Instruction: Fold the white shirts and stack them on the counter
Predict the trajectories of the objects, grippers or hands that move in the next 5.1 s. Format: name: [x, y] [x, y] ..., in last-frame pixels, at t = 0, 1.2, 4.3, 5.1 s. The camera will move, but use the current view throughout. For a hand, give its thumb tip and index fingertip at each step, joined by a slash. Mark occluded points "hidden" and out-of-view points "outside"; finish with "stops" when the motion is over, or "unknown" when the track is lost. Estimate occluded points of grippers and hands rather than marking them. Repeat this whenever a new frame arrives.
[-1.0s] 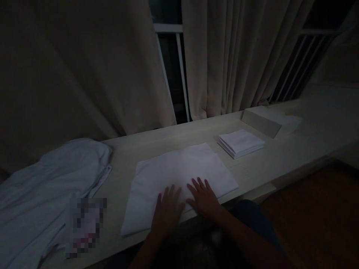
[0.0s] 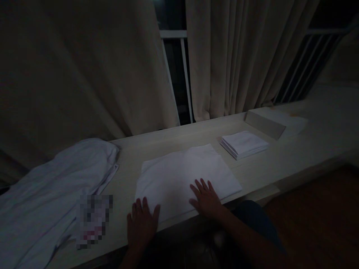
left hand: [158, 208]/[144, 199] [152, 210]/[137, 201] [244, 208]/[246, 191] [240, 202]/[244, 185]
right hand: [191, 201]/[191, 186] [129, 196]/[135, 183] [216, 179]/[221, 169] [202, 150]/[209, 145]

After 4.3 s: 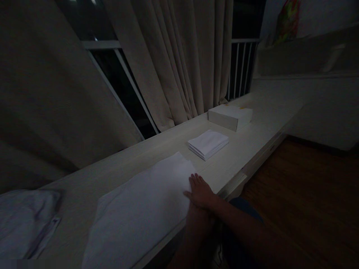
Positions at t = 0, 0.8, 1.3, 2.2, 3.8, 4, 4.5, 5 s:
left hand: [215, 212]/[214, 194] [209, 210]/[209, 190] [165, 225]/[164, 206] [166, 226]/[162, 205] [145, 227]/[141, 212] [124, 247]/[119, 231] outside/[114, 256] outside/[111, 262]
right hand: [184, 192]/[189, 178] [170, 163]/[177, 155] [147, 191]/[148, 177] [130, 186]/[136, 174] [130, 237]/[131, 219] [148, 233]/[148, 212] [183, 196]/[186, 182] [185, 200]/[187, 184]

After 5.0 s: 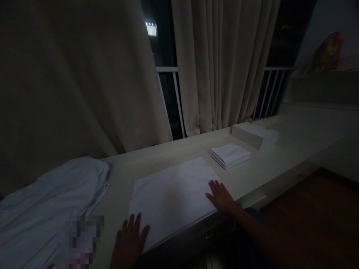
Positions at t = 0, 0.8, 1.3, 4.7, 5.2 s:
left hand: [145, 236]/[145, 224] [165, 216]/[162, 203] [170, 193]/[168, 183] [128, 169]/[120, 170] [156, 243]/[155, 232]
right hand: [208, 195]/[209, 184] [193, 197]/[194, 185] [187, 183]/[186, 176] [204, 151]/[205, 145] [225, 193]/[224, 185]

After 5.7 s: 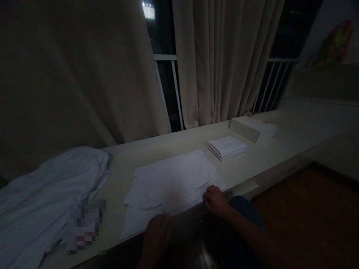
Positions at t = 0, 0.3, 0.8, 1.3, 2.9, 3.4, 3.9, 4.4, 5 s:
left hand: [168, 227]/[171, 218] [175, 220]/[178, 211] [180, 216]/[183, 211] [176, 216]/[179, 211] unknown
right hand: [205, 198]/[205, 199] [193, 205]/[193, 205] [190, 204]/[190, 205] [190, 205]/[190, 204] [198, 184]/[199, 187] [199, 184]/[200, 187] [198, 185]/[199, 187] [155, 197]/[151, 190] [132, 212]/[134, 198]

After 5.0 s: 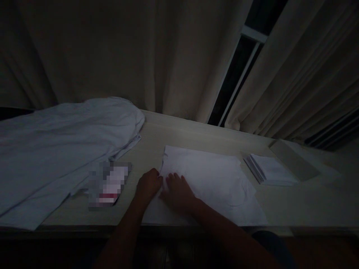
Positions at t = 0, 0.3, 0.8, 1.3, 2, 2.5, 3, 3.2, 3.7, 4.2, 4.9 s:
partly folded white shirt: [202, 183] [202, 182] [204, 182] [204, 183] [202, 183] [201, 182] [197, 184] [197, 184] [202, 183] [204, 186] [224, 182]
left hand: [161, 177]/[159, 175] [167, 161]/[163, 158] [170, 157]/[165, 155] [174, 154]/[169, 155] [170, 158]/[163, 150] [160, 175]/[156, 171] [156, 181]/[158, 179] [156, 182]/[157, 180] [155, 180]/[156, 181] [167, 174]/[163, 177] [211, 207]/[222, 197]
right hand: [162, 194]/[166, 178] [182, 172]/[183, 164] [183, 173]/[183, 166] [183, 173]/[184, 166] [183, 173]/[184, 166] [172, 158]/[169, 151] [162, 160]/[164, 152] [162, 161]/[164, 152] [165, 182]/[164, 169] [229, 191]/[226, 180] [256, 187]/[258, 184]

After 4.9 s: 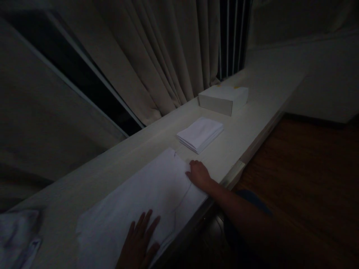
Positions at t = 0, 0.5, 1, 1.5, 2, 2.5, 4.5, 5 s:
partly folded white shirt: [147, 209] [142, 212] [141, 213] [143, 213] [141, 214] [142, 214] hidden hidden
right hand: [187, 172]/[190, 166] [184, 169]/[186, 164] [183, 170]/[184, 172] [180, 173]/[185, 165] [178, 170]/[178, 171] [178, 168]/[173, 170] unknown

